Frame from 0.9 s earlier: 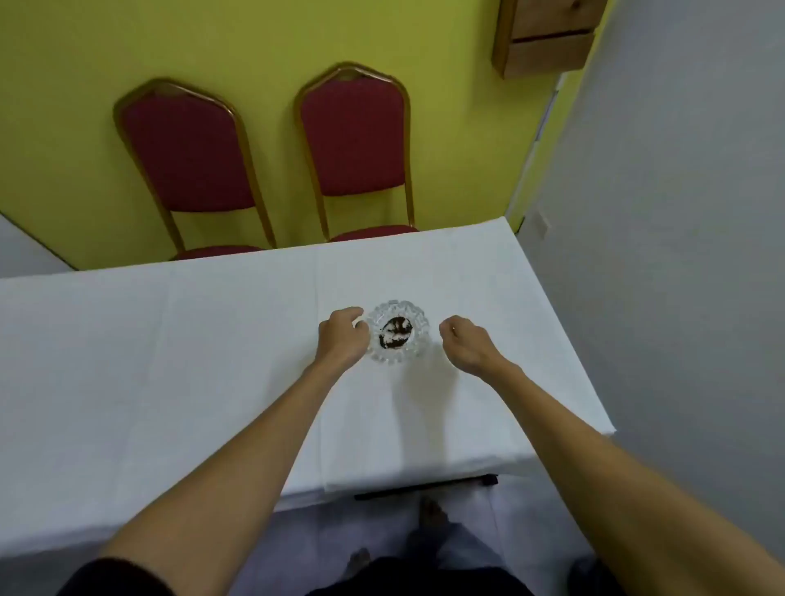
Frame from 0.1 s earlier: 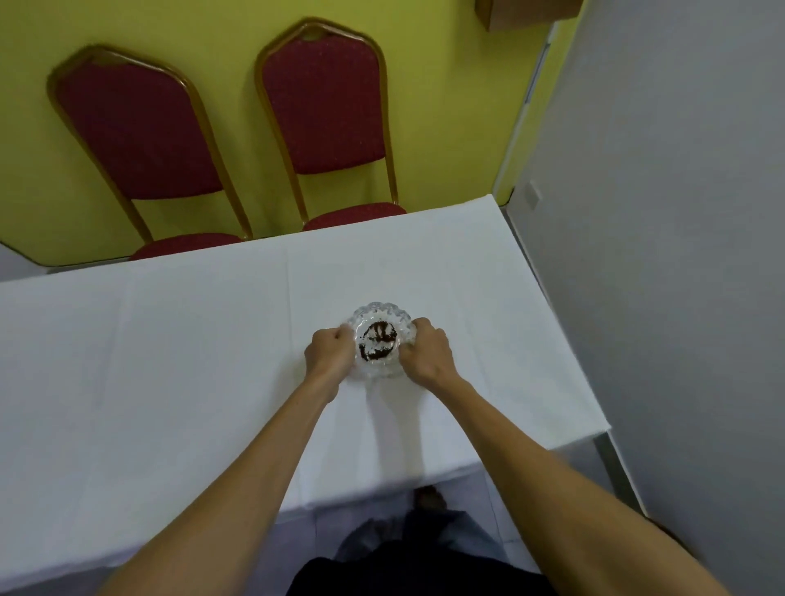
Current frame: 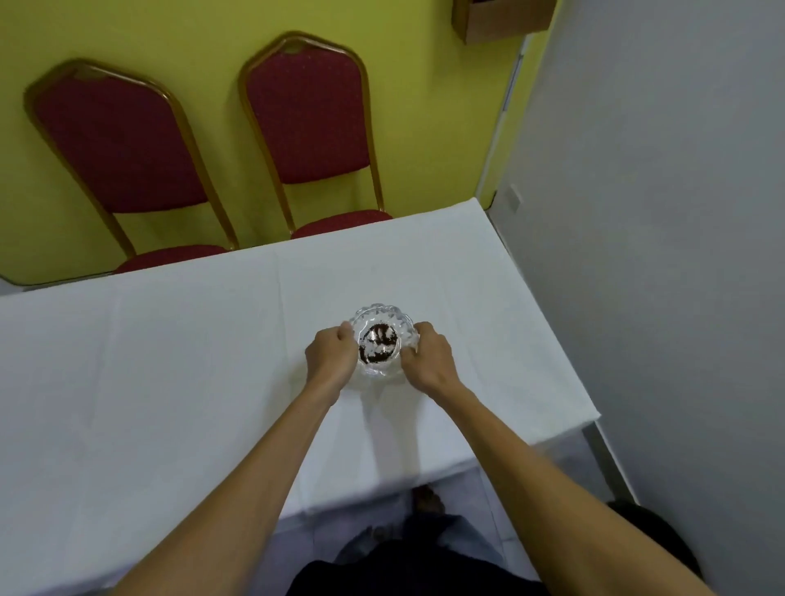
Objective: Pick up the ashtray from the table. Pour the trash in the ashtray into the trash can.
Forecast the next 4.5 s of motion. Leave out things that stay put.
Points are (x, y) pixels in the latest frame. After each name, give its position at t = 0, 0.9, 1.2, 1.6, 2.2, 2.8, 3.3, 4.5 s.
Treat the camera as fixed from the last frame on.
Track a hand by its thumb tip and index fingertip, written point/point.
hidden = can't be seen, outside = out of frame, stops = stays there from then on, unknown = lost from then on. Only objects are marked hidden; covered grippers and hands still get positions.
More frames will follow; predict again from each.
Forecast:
clear glass ashtray: (380, 342) (643, 523) outside outside (673, 588) (627, 553) (635, 558) (614, 549)
left hand: (342, 325)/(351, 350) (635, 454)/(610, 478) (770, 524)/(734, 549) outside (682, 556)/(682, 557) (632, 525)/(634, 527) (630, 513)/(624, 513) (624, 522)/(629, 506)
right hand: (409, 349)/(410, 337) (733, 549)/(687, 532) outside outside outside (627, 584)/(639, 571) (634, 568)/(639, 567) (627, 564)/(617, 557)

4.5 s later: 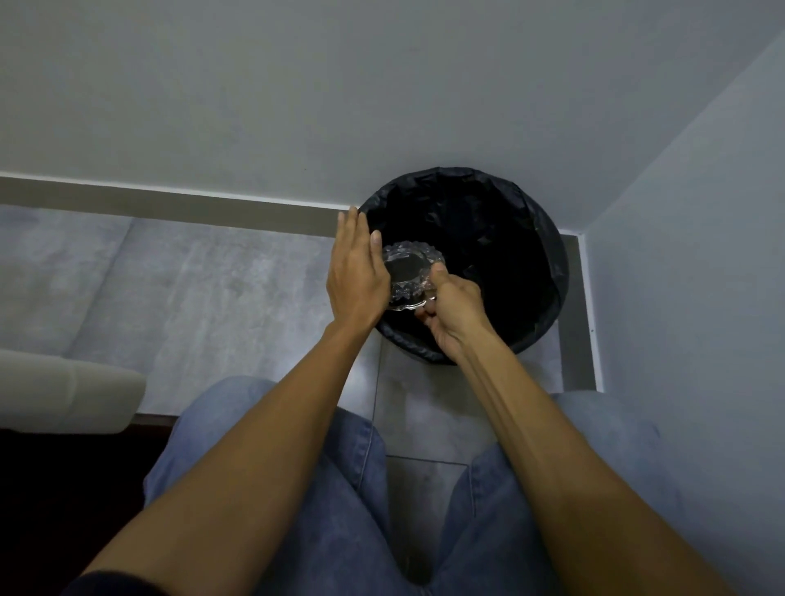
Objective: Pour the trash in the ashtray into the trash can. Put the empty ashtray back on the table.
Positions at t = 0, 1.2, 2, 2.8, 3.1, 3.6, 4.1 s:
clear glass ashtray: (407, 275) (445, 236) hidden hidden hidden hidden hidden
left hand: (372, 231)/(356, 209) (397, 217)/(412, 210) unknown
right hand: (436, 266)/(420, 277) (449, 280)/(463, 218) unknown

